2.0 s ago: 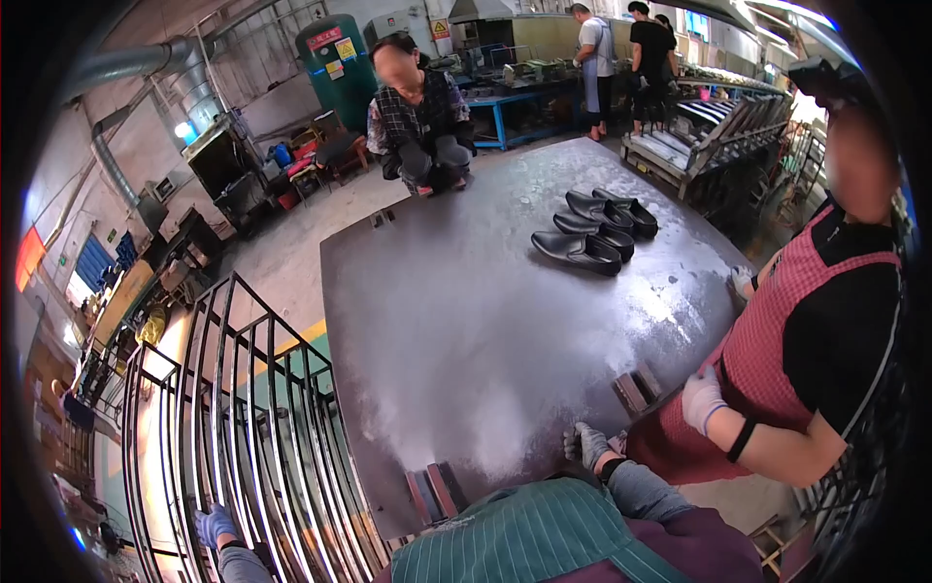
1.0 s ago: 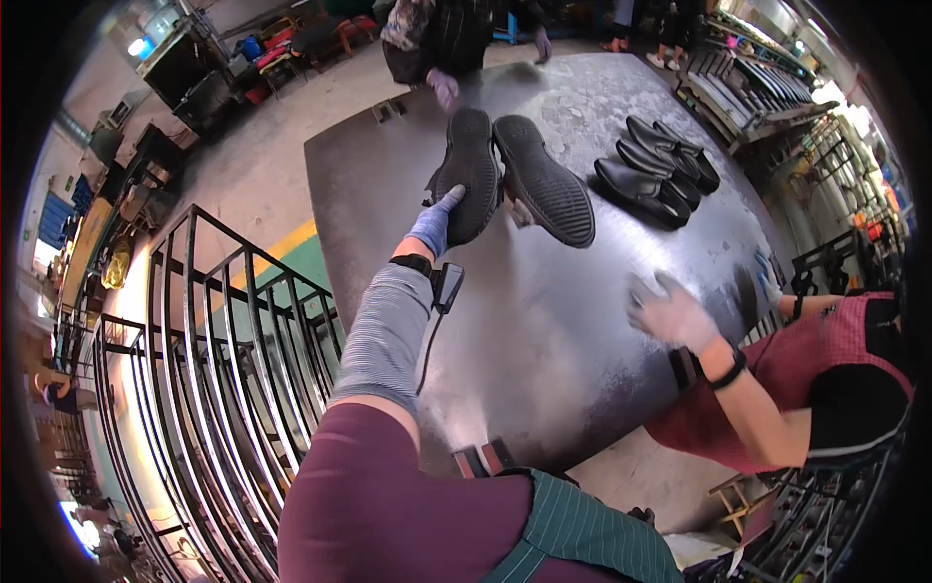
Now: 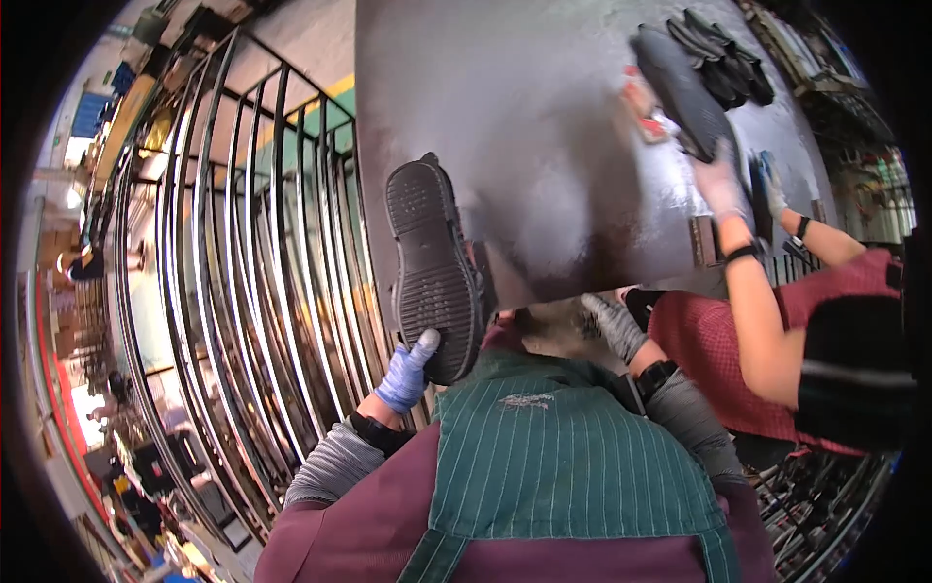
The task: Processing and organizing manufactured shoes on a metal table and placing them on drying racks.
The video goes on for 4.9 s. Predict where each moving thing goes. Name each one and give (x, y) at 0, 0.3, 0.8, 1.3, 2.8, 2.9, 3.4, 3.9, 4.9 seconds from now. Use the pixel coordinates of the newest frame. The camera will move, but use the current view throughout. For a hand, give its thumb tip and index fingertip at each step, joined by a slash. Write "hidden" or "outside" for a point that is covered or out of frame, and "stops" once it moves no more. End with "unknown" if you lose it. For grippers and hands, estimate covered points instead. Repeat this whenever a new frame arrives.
black loafer shoe: (434, 270) (412, 286) (431, 325) (421, 337) (662, 346) (665, 352) (682, 302) (617, 233) (263, 525)
black loafer shoe: (681, 90) (681, 90) (681, 90) (681, 90) (681, 90) (681, 90) (604, 214) (561, 210) (264, 554)
silver metal shoe last: hidden hidden hidden hidden (589, 63) (618, 49) (640, 31) stops
left hand: (433, 335)/(447, 325) (440, 351)/(444, 313) (419, 211)/(435, 194) (425, 223)/(437, 211) (572, 67)/(560, 70) (603, 47)/(585, 39) (543, 293)/(553, 283) (574, 268)/(569, 240) (270, 529)/(269, 528)
right hand: (587, 301)/(575, 308) (481, 244)/(474, 224) (418, 225)/(416, 203) (417, 256)/(420, 225) (689, 408)/(668, 375) (683, 429)/(665, 392) (633, 377)/(638, 365) (582, 327)/(588, 289) (587, 247)/(580, 218)

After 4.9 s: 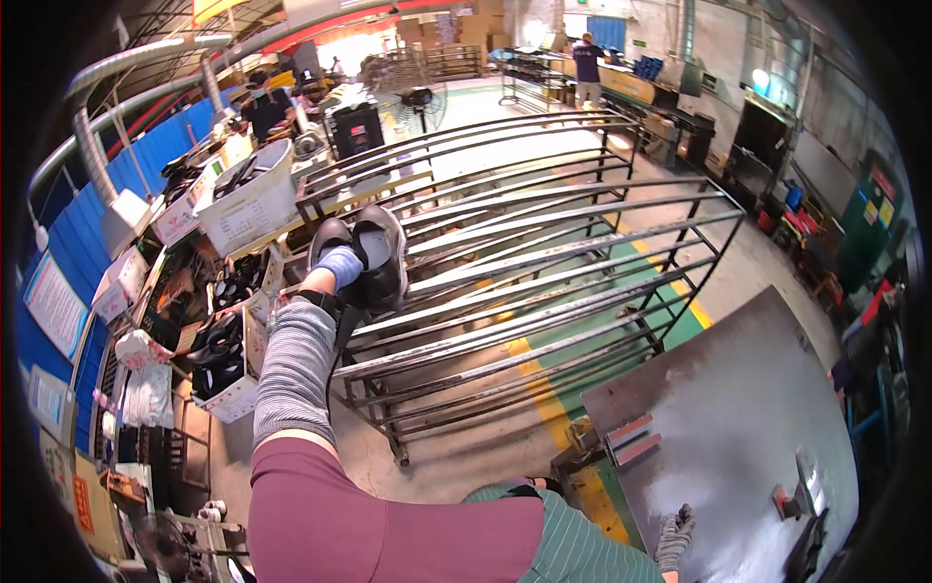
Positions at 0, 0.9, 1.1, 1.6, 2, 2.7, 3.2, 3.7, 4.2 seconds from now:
black loafer shoe: (379, 259) hidden hidden hidden hidden hidden hidden (401, 237) (401, 237)
black loafer shoe: (332, 248) hidden hidden hidden hidden hidden hidden (386, 253) hidden
black loafer shoe: hidden hidden (817, 361) (817, 361) (817, 361) (781, 378) (703, 412) (648, 432) (645, 440)
black loafer shoe: hidden hidden (825, 395) (825, 395) (825, 395) (794, 420) (743, 463) stops
left hand: (360, 263)/(355, 261) (535, 476)/(535, 473) (555, 485)/(555, 484) (679, 397)/(680, 401) (761, 369)/(753, 367) (740, 385)/(735, 393) (645, 419)/(638, 427) (680, 398)/(683, 397) (701, 407)/(704, 415)
right hand: (671, 519)/(687, 506) outside outside (689, 536)/(675, 541) (746, 461)/(736, 475) (769, 445)/(755, 448) (713, 491)/(702, 491) (685, 410)/(688, 403) (687, 410)/(700, 404)

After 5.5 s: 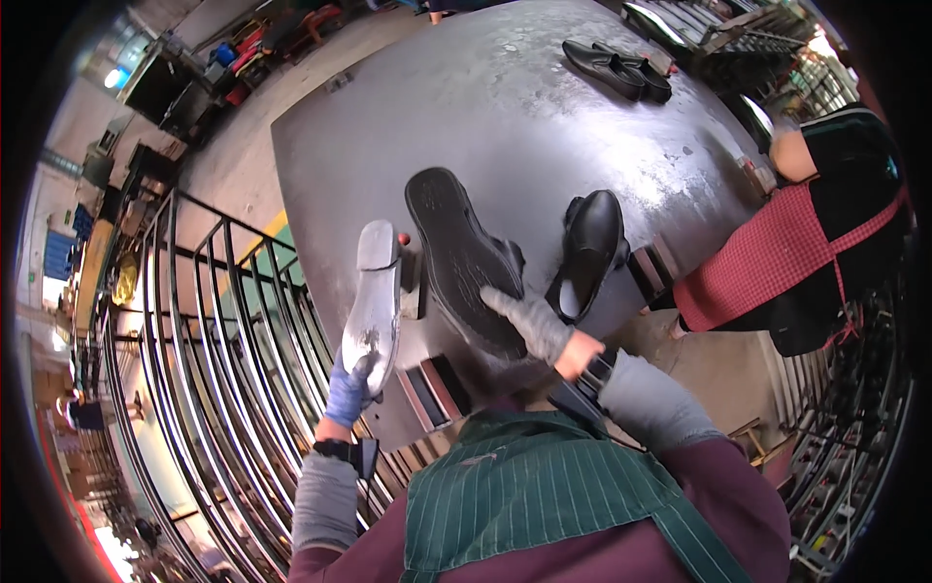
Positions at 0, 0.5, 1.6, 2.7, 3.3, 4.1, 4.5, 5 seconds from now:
black loafer shoe: (588, 254) (588, 254) (588, 254) (588, 254) (588, 254) (588, 254) (588, 254) (528, 264)
black loafer shoe: (466, 262) (498, 329) (407, 402) (412, 444) (537, 506) (607, 257) (609, 247) (578, 279)
silver metal shoe last: (373, 306) (516, 114) (772, 139) (772, 139) (772, 139) hidden hidden hidden
silver metal shoe last: hidden hidden hidden hidden (414, 454) (413, 250) (569, 102) (569, 102)
left hand: (369, 361)/(364, 342) (477, 140)/(486, 145) (362, 320)/(365, 314) (359, 356)/(368, 343) (470, 515)/(416, 485) (387, 295)/(391, 285) (537, 173)/(547, 187) (554, 321)/(549, 282)
right hand: (491, 296)/(488, 281) (545, 373)/(558, 354) (422, 392)/(428, 372) (350, 388)/(349, 360) (512, 480)/(506, 472) (556, 357)/(569, 346) (584, 330)/(595, 315) (590, 347)/(584, 323)

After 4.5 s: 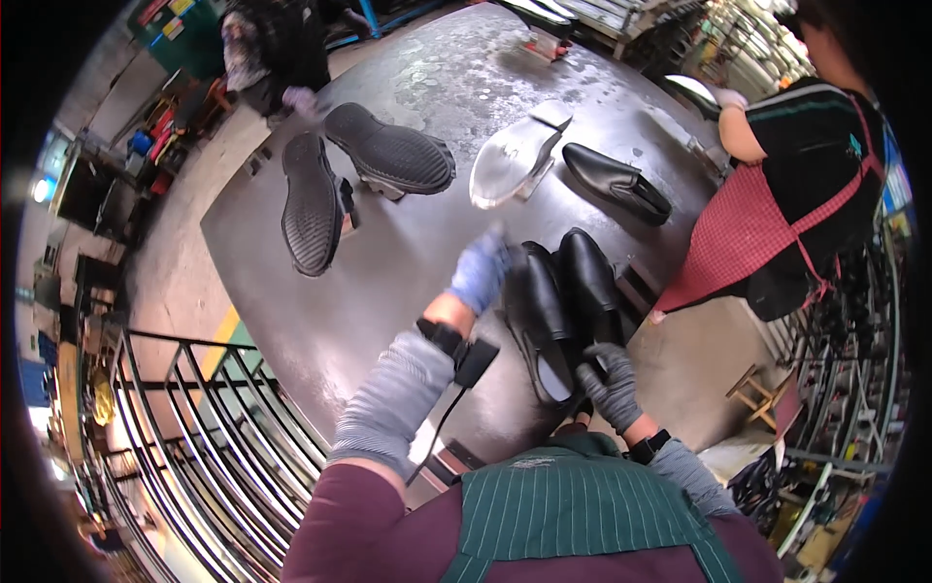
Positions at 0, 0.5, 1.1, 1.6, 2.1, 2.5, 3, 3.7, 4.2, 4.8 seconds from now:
black loafer shoe: (537, 321) (512, 331) outside hidden hidden hidden outside outside outside hidden
black loafer shoe: (590, 289) (567, 329) outside hidden hidden hidden outside outside outside hidden
black loafer shoe: (310, 203) (310, 203) (310, 203) (310, 203) (329, 206) (346, 308) (440, 497) (479, 527) (611, 528) (571, 290)
black loafer shoe: (389, 149) (389, 149) (389, 149) (389, 149) (382, 155) (423, 243) (470, 356) (474, 359) (474, 359) (465, 354)
silver metal shoe last: hidden hidden hidden hidden hidden hidden hidden hidden (508, 568) (413, 471)
left hand: (503, 235)/(514, 245) (553, 376)/(539, 341) outside (255, 455)/(222, 449) (325, 236)/(340, 233) (341, 362)/(359, 352) (468, 542)/(473, 517) (385, 494)/(404, 470) (608, 571)/(571, 557) (436, 507)/(423, 488)
right hand: (585, 377)/(592, 359) (594, 387)/(581, 366) (498, 374)/(475, 369) (510, 302)/(506, 288) (409, 161)/(408, 176) (458, 271)/(459, 270) (518, 391)/(507, 386) (401, 491)/(391, 489) (593, 530)/(589, 528) (498, 364)/(490, 331)

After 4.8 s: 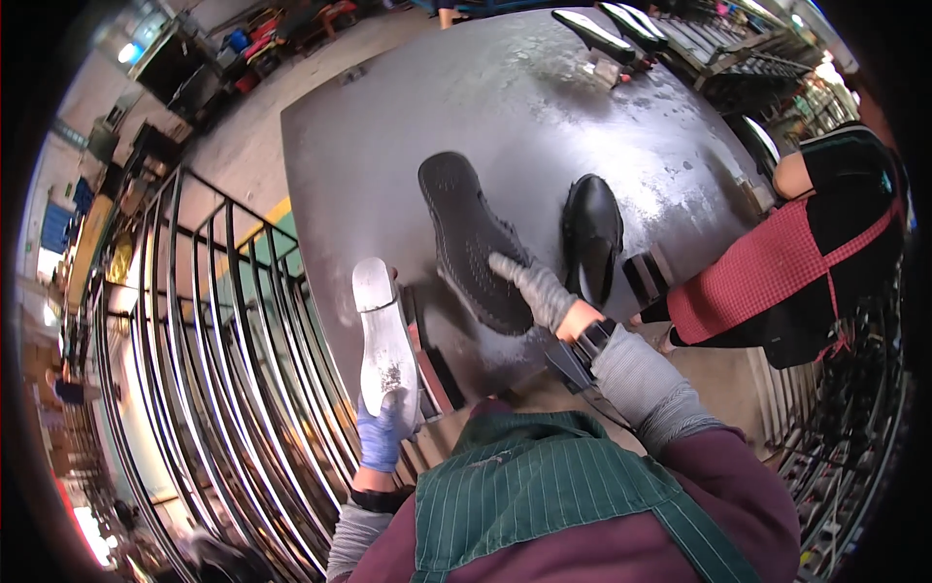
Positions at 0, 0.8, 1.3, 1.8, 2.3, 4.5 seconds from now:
black loafer shoe: (475, 242) (501, 306) (374, 352) (389, 382) (392, 399) (609, 257)
silver metal shoe last: (386, 343) (565, 86) stops
left hand: (392, 397)/(389, 383) (460, 225)/(478, 233) (309, 280)/(315, 276) (347, 282)/(346, 284) (342, 309)/(369, 305) (523, 150)/(532, 160)
right hand: (501, 267)/(504, 249) (557, 355)/(567, 351) (408, 390)/(406, 378) (428, 417)/(426, 398) (356, 326)/(353, 299) (561, 326)/(569, 318)

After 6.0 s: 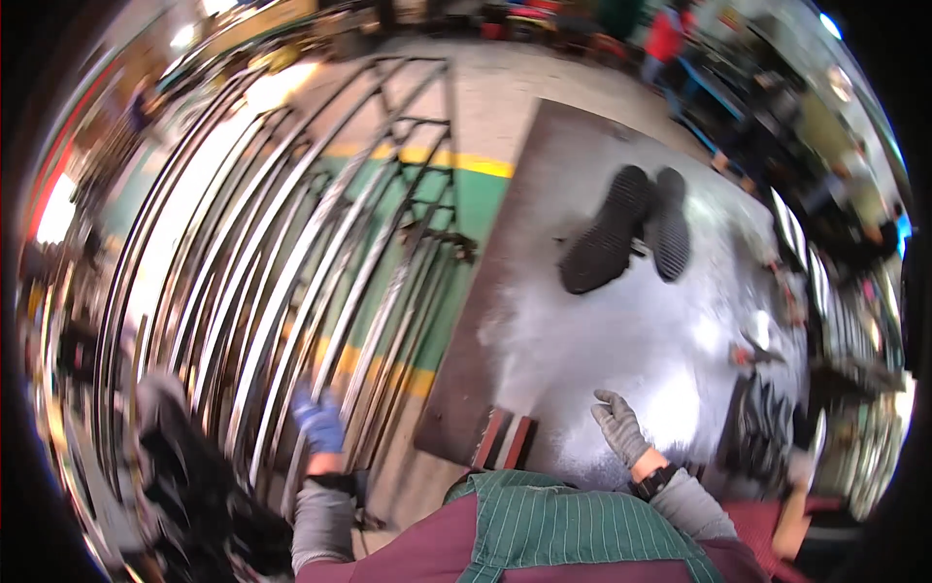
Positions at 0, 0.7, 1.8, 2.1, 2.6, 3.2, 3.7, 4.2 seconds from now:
black loafer shoe: (606, 230) (609, 241) (515, 452) (509, 458) (510, 542) (669, 438) (685, 422) (685, 422)
black loafer shoe: (670, 223) (667, 229) (642, 348) (642, 348) (642, 348) (642, 348) (633, 399) (613, 436)
silver metal shoe last: hidden hidden hidden hidden (517, 458) (509, 465) (590, 319) (745, 314)
left hand: (326, 391)/(307, 381) (585, 269)/(579, 270) (495, 512)/(505, 489) (541, 376)/(548, 370) (546, 535)/(561, 505) (488, 494)/(476, 471) (545, 336)/(540, 314) (672, 328)/(670, 336)
right hand: (595, 409)/(599, 393) (668, 261)/(671, 257) (570, 429)/(568, 399) (526, 389)/(530, 365) (532, 498)/(528, 480) (627, 468)/(643, 455) (632, 441)/(634, 422) (622, 488)/(624, 480)

